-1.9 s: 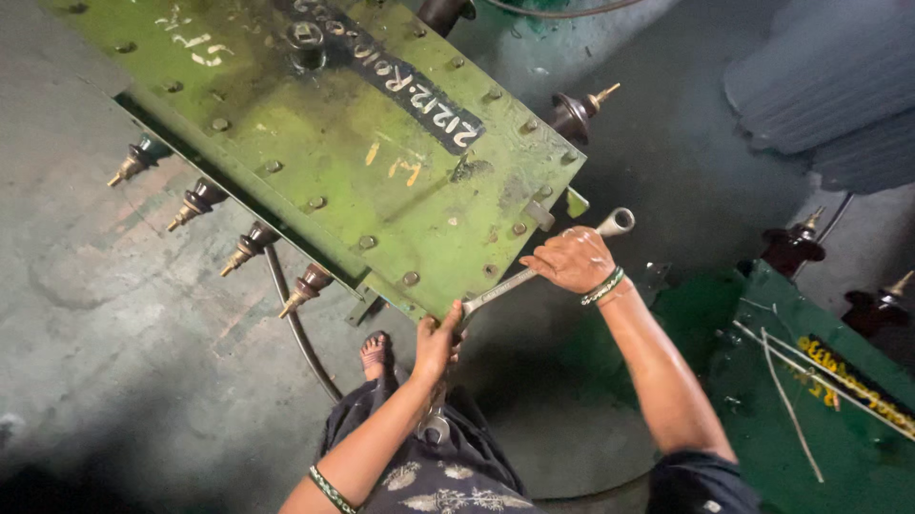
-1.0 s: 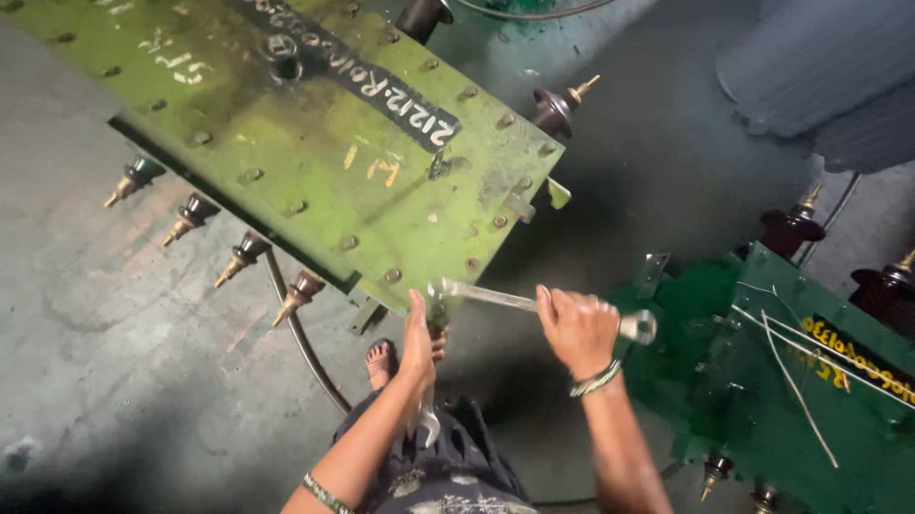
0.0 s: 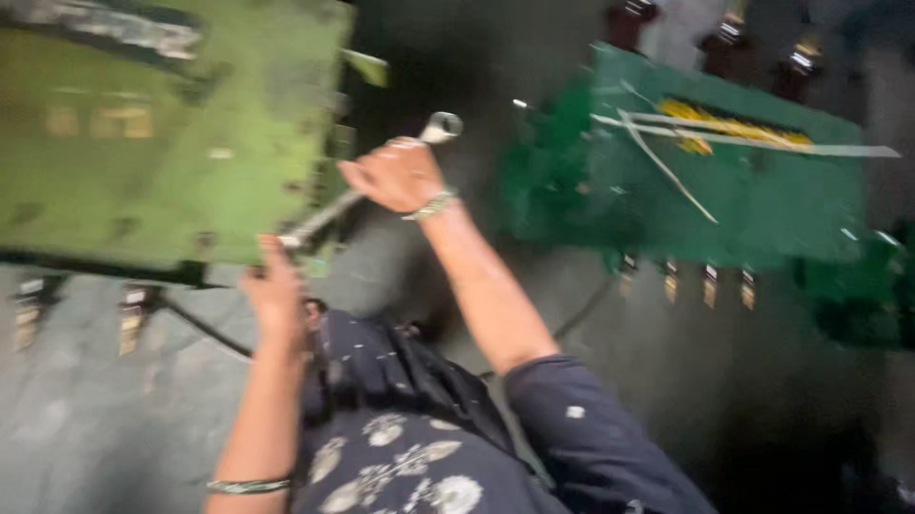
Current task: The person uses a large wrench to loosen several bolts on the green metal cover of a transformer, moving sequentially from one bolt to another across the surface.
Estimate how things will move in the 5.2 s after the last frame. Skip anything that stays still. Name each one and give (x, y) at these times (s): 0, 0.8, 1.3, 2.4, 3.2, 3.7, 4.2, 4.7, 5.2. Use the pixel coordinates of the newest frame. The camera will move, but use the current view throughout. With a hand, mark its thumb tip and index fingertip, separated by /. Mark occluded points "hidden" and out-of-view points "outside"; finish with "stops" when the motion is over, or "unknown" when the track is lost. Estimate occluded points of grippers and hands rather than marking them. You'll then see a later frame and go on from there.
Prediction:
long silver ring wrench: (365, 188) (376, 144) (387, 159) (381, 159) (337, 117) (355, 167) (347, 215) (371, 276) (395, 292)
small open-ended spanner: (310, 357) (341, 319) (350, 324) (350, 321) hidden hidden hidden hidden (301, 331)
left hand: (271, 243)/(281, 268) (303, 234)/(317, 249) (312, 231)/(317, 239) (319, 217)/(323, 222) (265, 182)/(276, 212) (247, 182)/(257, 211) (218, 245)/(269, 240) (267, 232)/(275, 236) (270, 227)/(286, 247)
right hand: (343, 171)/(373, 183) (349, 143)/(385, 134) (360, 154)/(392, 158) (355, 155)/(391, 155) (324, 153)/(359, 116) (333, 185)/(372, 170) (335, 229)/(367, 220) (353, 282)/(386, 285) (412, 308)/(441, 320)

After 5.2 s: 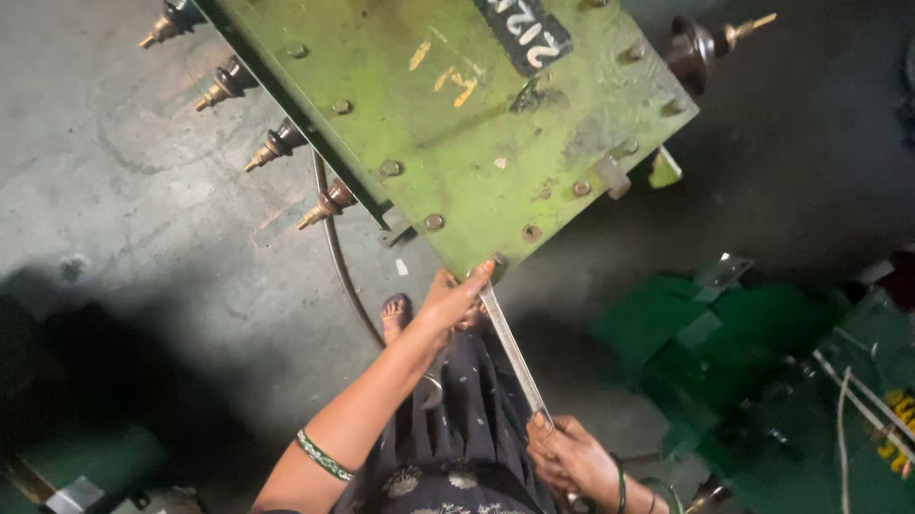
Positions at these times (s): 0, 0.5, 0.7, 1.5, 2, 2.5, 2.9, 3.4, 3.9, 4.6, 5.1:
long silver ring wrench: (530, 388) (447, 391) (419, 385) (555, 363) (527, 375) (516, 391) (448, 396) (405, 395) (520, 354) (541, 350) (500, 374)
small open-ended spanner: (442, 360) (437, 351) (426, 359) (437, 357) (439, 355) (427, 359) (416, 363) (411, 358) (418, 335) hidden hidden
left hand: (491, 266)/(481, 281) (488, 257)/(487, 265) (489, 258)/(490, 262) (489, 268)/(483, 281) (479, 255)/(470, 273) (482, 250)/(478, 266) (463, 255)/(463, 258) (461, 255)/(462, 260) (429, 230)/(450, 255) (462, 240)/(461, 255) (462, 241)/(464, 249)
right hand: (535, 417)/(551, 450) (433, 420)/(418, 464) (397, 406)/(374, 446) (577, 380)/(590, 425) (541, 434)/(552, 459) (522, 441)/(540, 482) (425, 458)/(430, 503) (386, 434)/(374, 476) (547, 389)/(563, 430) (574, 384)/(598, 413) (514, 426)/(528, 458)

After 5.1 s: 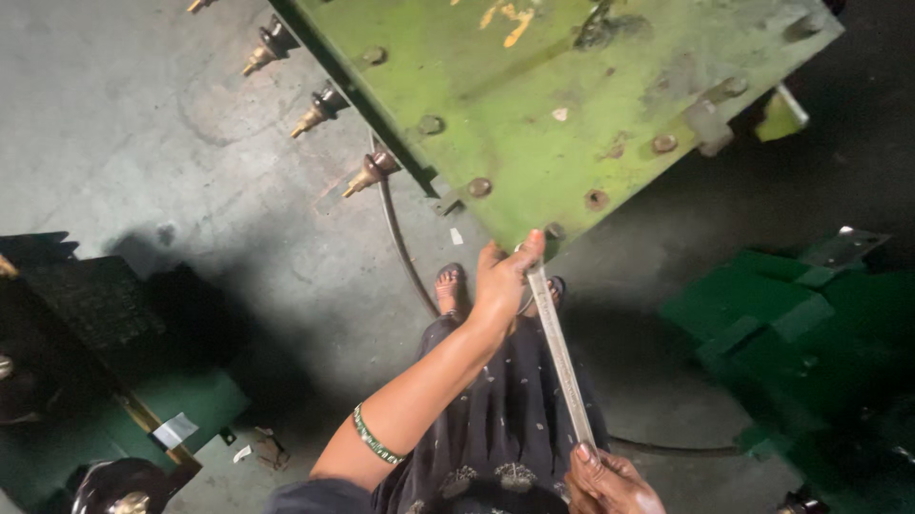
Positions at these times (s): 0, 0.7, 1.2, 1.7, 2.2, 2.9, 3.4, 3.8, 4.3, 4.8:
long silver ring wrench: (568, 385) outside (630, 325) (651, 239) (498, 339) (632, 256) (491, 329) (639, 257) (504, 327) (643, 214)
small open-ended spanner: hidden (441, 318) (443, 273) (436, 278) (421, 250) (431, 257) hidden hidden hidden hidden
left hand: (534, 239)/(534, 246) (480, 276)/(490, 274) (477, 224)/(482, 222) (461, 259)/(482, 263) (485, 191)/(488, 224) (502, 220)/(496, 228) (492, 222)/(496, 223) (496, 231)/(484, 231) (491, 214)/(493, 222) (492, 231)/(492, 228)
right hand: (582, 445)/(598, 483) outside (653, 338)/(645, 369) (637, 236)/(689, 246) (492, 338)/(487, 366) (615, 238)/(660, 271) (486, 292)/(499, 311) (559, 235)/(600, 254) (496, 282)/(494, 315) (560, 225)/(598, 230)

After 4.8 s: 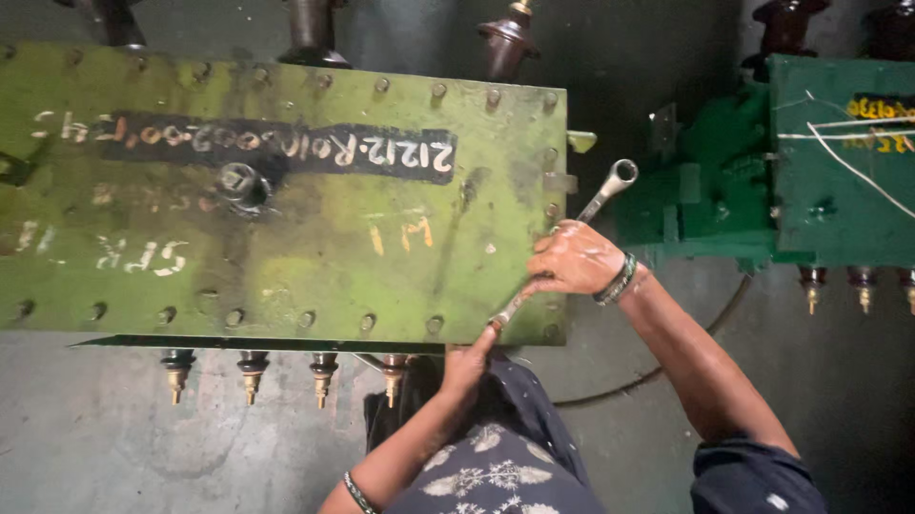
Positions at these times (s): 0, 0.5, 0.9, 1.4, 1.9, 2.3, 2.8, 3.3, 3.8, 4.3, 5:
long silver ring wrench: (560, 250) (595, 332) (586, 275) (608, 341) (550, 243) (562, 253) (551, 249) (572, 323) (560, 369) (612, 283) (575, 365)
small open-ended spanner: hidden hidden hidden (475, 354) (473, 354) (471, 353) (469, 352) (449, 352) (438, 364) hidden hidden
left hand: (496, 327)/(493, 324) (490, 320)/(495, 319) (495, 324)/(490, 311) (471, 316)/(479, 327) (466, 314)/(467, 329) (471, 313)/(465, 335) (473, 301)/(467, 317) (463, 293)/(452, 318) (445, 295)/(447, 319) (491, 316)/(469, 307) (486, 288)/(479, 299)
right hand: (530, 299)/(549, 278) (552, 310)/(577, 326) (537, 298)/(565, 302) (565, 324)/(591, 346) (517, 283)/(545, 264) (525, 292)/(548, 276) (511, 265)/(539, 266) (521, 314)/(542, 324) (512, 349)/(538, 361) (566, 314)/(588, 296) (560, 371)/(592, 379)

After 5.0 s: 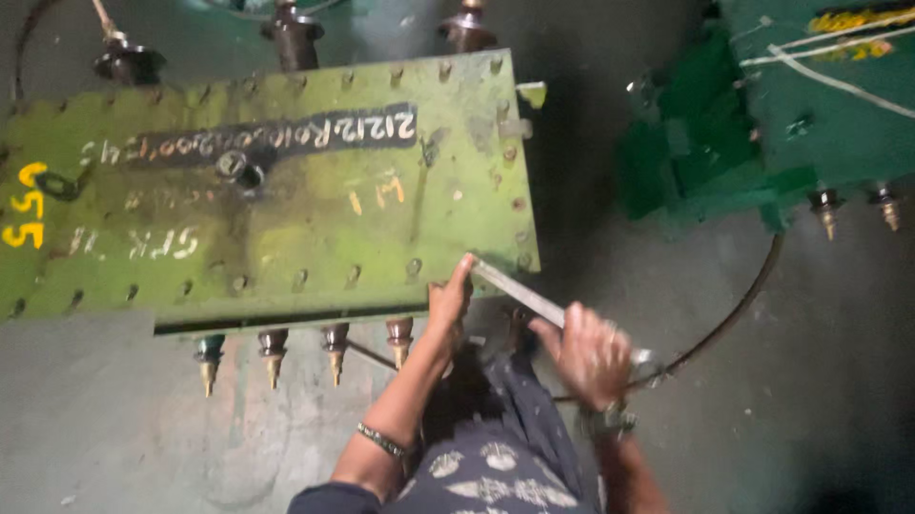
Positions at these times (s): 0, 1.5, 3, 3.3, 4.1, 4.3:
long silver ring wrench: (555, 314) (533, 190) (575, 246) (571, 283) (604, 234) (597, 218)
left hand: (468, 260)/(465, 272) (472, 275)/(464, 274) (473, 271)/(474, 280) (470, 276)/(469, 290) (478, 278)/(490, 294) (495, 287)/(492, 304)
right hand: (540, 322)/(574, 326) (514, 183)/(546, 179) (566, 225)/(585, 245) (566, 257)/(582, 285) (583, 236)/(626, 237) (576, 226)/(615, 220)

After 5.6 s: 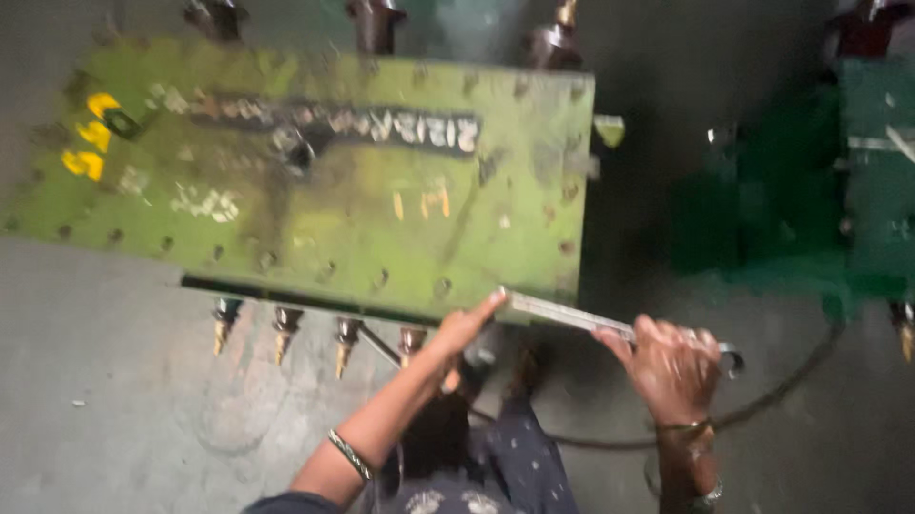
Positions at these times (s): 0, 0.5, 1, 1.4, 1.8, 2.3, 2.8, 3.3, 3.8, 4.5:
long silver ring wrench: (615, 328) (594, 389) (653, 365) (591, 262) (564, 217) (549, 229) (572, 260) (568, 333) (511, 212) (562, 275)
small open-ended spanner: hidden hidden hidden (438, 388) (479, 366) (458, 354) (453, 341) (462, 348) (455, 358) (482, 346)
left hand: (499, 297)/(491, 308) (515, 303)/(511, 296) (516, 346)/(521, 343) (455, 347)/(459, 334) (473, 331)/(478, 323) (462, 323)/(474, 311) (460, 319)/(475, 320) (459, 311)/(466, 294) (451, 288)/(447, 293) (468, 280)/(476, 293)
right hand: (599, 326)/(649, 341) (601, 406)/(629, 405) (645, 366)/(651, 363) (604, 267)/(637, 264) (563, 221)/(578, 209) (546, 232)/(589, 219) (569, 268)/(620, 271) (580, 344)/(587, 348) (497, 214)/(537, 193) (510, 271)/(541, 286)

